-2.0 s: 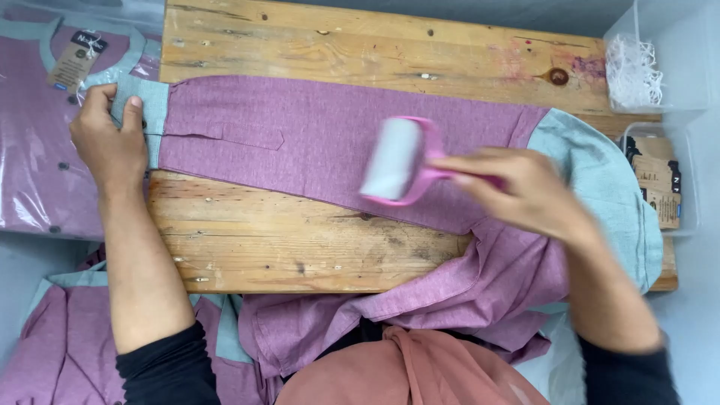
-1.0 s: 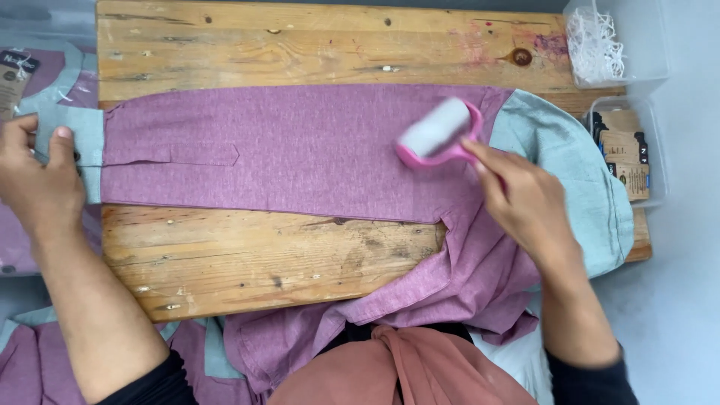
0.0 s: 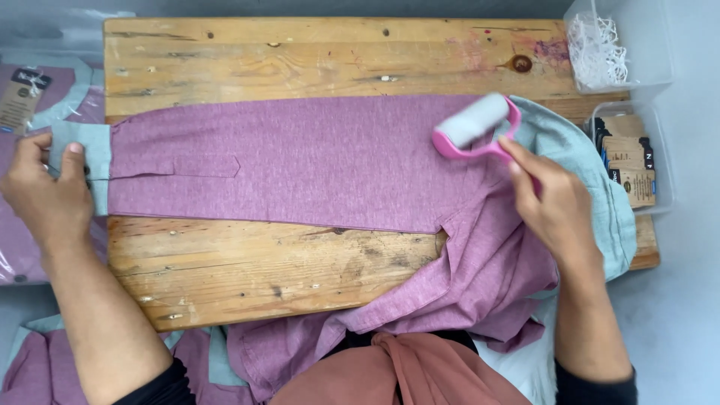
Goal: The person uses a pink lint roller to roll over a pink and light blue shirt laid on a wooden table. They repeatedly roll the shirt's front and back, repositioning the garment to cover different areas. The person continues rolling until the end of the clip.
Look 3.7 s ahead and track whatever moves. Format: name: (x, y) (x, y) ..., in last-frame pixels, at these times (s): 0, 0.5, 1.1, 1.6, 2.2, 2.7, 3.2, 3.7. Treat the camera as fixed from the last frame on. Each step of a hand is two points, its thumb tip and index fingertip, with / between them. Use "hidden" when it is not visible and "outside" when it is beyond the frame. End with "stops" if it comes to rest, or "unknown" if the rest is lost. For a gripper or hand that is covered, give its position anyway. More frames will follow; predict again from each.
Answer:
pink lint roller: (476, 125) (446, 78) (354, 135) (224, 116) (370, 159) (300, 185) (357, 171) (410, 181)
pink and light blue shirt: (433, 194) (429, 189) (421, 192) (403, 189) (427, 208) (431, 133) (413, 201) (453, 220)
left hand: (71, 145)/(56, 138) (74, 142)/(57, 138) (75, 140)/(58, 135) (70, 137)/(50, 133) (68, 136)/(48, 132) (58, 140)/(40, 138) stops
right hand: (512, 169)/(502, 139) (482, 116)/(468, 90) (400, 145)/(381, 137) (260, 117)/(239, 114) (419, 175)/(395, 166) (348, 199)/(322, 186) (402, 185)/(375, 175) (464, 204)/(438, 185)

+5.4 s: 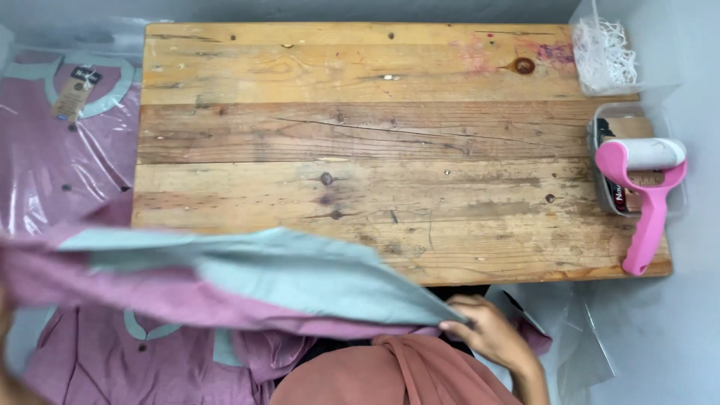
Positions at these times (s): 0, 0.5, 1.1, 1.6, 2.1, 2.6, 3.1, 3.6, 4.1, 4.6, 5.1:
pink lint roller: (647, 186) (647, 186) (647, 186) (647, 186) (647, 186) (647, 186) (647, 186) (647, 186) (647, 186) (651, 170) (296, 117)
pink and light blue shirt: (242, 287) (290, 285) (367, 156) (371, 174) (373, 175) (375, 196) (370, 195) (377, 201) (369, 195) (373, 201) (357, 200)
right hand: (440, 324)/(443, 320) (559, 255)/(554, 246) (581, 31)/(584, 30) (514, 282)/(511, 283) (417, 299)/(451, 297) (546, 300)/(543, 300) (586, 287)/(571, 263) (501, 246)/(521, 215) (507, 225)/(525, 198) (640, 218)/(666, 219) (332, 140)/(312, 114)

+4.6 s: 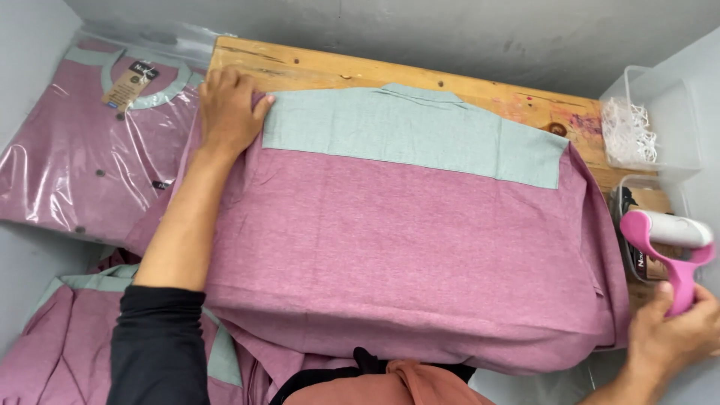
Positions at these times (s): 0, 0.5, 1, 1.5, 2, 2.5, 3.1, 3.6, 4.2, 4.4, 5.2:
pink lint roller: (675, 242) (355, 141) (339, 121) (308, 87) (509, 144) (324, 101) (520, 143) (517, 144) (541, 163) (536, 114) (538, 114)
pink and light blue shirt: (405, 231) (392, 228) (390, 222) (390, 220) (408, 218) (403, 219) (397, 215) (392, 216) (393, 217) (393, 217) (402, 217)
left hand: (272, 95)/(254, 95) (249, 70)/(253, 86) (271, 83)/(255, 94) (267, 85)/(248, 90) (265, 73)/(251, 88) (268, 79)/(246, 95) (270, 84)/(243, 96) (266, 85)/(240, 94) (267, 85)/(239, 94) (267, 84)/(239, 95) (269, 82)/(246, 89)
right hand: (662, 286)/(688, 290) (390, 168)/(375, 141) (371, 147)/(356, 121) (332, 100)/(329, 87) (548, 151)/(535, 136) (362, 109)/(352, 97) (556, 152)/(552, 137) (555, 163)/(547, 148) (555, 201)/(554, 168) (542, 151)/(547, 126) (549, 145)/(549, 124)

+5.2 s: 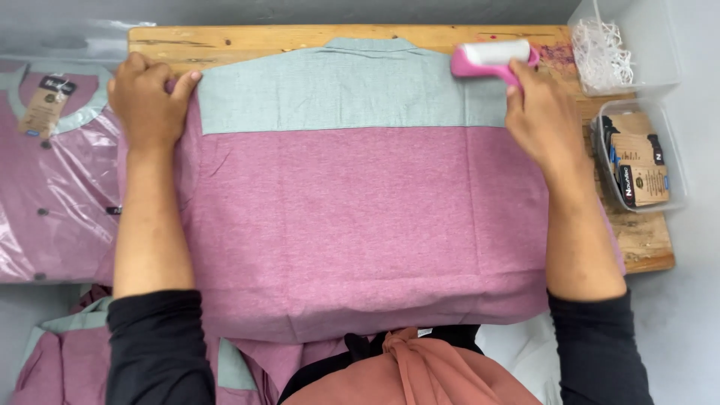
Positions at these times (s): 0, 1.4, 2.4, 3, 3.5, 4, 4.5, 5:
pink lint roller: (496, 57) (310, 164) (264, 186) (429, 222) (419, 119) (520, 259) (482, 58) (550, 235)
pink and light blue shirt: (377, 191) (370, 206) (374, 191) (374, 186) (369, 189) (360, 187) stops
left hand: (197, 73)/(173, 86) (195, 65)/(173, 91) (191, 67)/(175, 83) (188, 67)/(167, 82) (187, 68)/(165, 82) (183, 69)/(157, 84) stops
right hand: (513, 90)/(509, 66) (352, 196)/(331, 165) (305, 215)/(284, 189) (479, 258)/(456, 225) (447, 169)/(439, 134) (553, 315)/(544, 271) (494, 98)/(493, 68) (581, 293)/(579, 255)

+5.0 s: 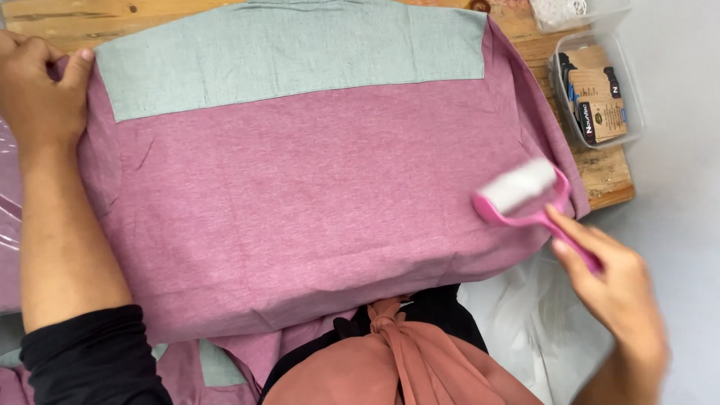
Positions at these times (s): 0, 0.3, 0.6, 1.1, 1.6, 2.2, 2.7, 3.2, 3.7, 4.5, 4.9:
pink lint roller: (520, 190) (512, 182) (434, 10) (529, 191) (362, 74) (536, 212) (189, 260) (279, 232) (124, 236) (276, 153) (139, 130)
pink and light blue shirt: (321, 169) (318, 171) (325, 174) (325, 163) (328, 168) (328, 168) (320, 167) (318, 175) (326, 165) (316, 186) (334, 182)
left hand: (88, 50)/(62, 76) (87, 51)/(62, 74) (86, 56)/(61, 77) (86, 55)/(62, 77) (87, 52)/(57, 74) (89, 75)/(43, 58) (45, 374)/(46, 365) (122, 336)/(111, 325) (129, 329)/(83, 358) (8, 156)/outside (63, 51)/(67, 54)
right hand: (555, 245)/(551, 206) (548, 233)/(540, 196) (453, 58)/(448, 19) (571, 242)/(558, 203) (395, 125)/(383, 88) (588, 238)/(573, 211) (241, 261)/(218, 255) (340, 236)/(310, 230) (178, 239)/(153, 233) (322, 160)/(295, 144) (202, 145)/(171, 128)

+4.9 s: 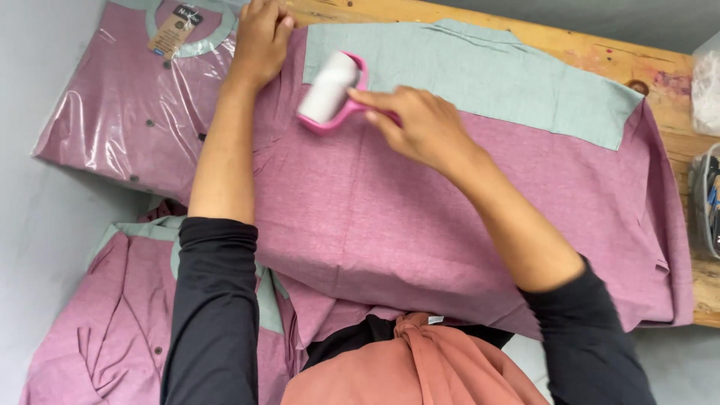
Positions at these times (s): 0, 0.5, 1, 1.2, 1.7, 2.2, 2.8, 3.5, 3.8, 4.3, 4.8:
pink lint roller: (333, 91) (427, 90) (438, 54) (563, 100) (349, 131) (551, 206) (522, 46) (598, 201) (583, 68) (642, 276) (511, 222)
pink and light blue shirt: (439, 191) (445, 185) (449, 175) (451, 174) (459, 180) (445, 168) (444, 174) (435, 172) (436, 174) (430, 176) (439, 174)
left hand: (288, 20)/(288, 23) (308, 1)/(301, 18) (327, 31)/(304, 31) (325, 26)/(302, 31) (323, 23)/(298, 32) (323, 22)/(299, 31) (319, 22)/(295, 31) (313, 21)/(292, 30) (311, 22)/(290, 31) (308, 22)/(287, 29) (311, 21)/(288, 21)
right hand: (371, 118)/(352, 98) (461, 114)/(445, 90) (478, 69)/(468, 55) (614, 116)/(603, 103) (394, 145)/(374, 130) (612, 243)/(589, 213) (540, 86)/(538, 56) (620, 255)/(619, 217) (598, 108)/(596, 80) (687, 334)/(676, 292) (575, 256)/(552, 233)

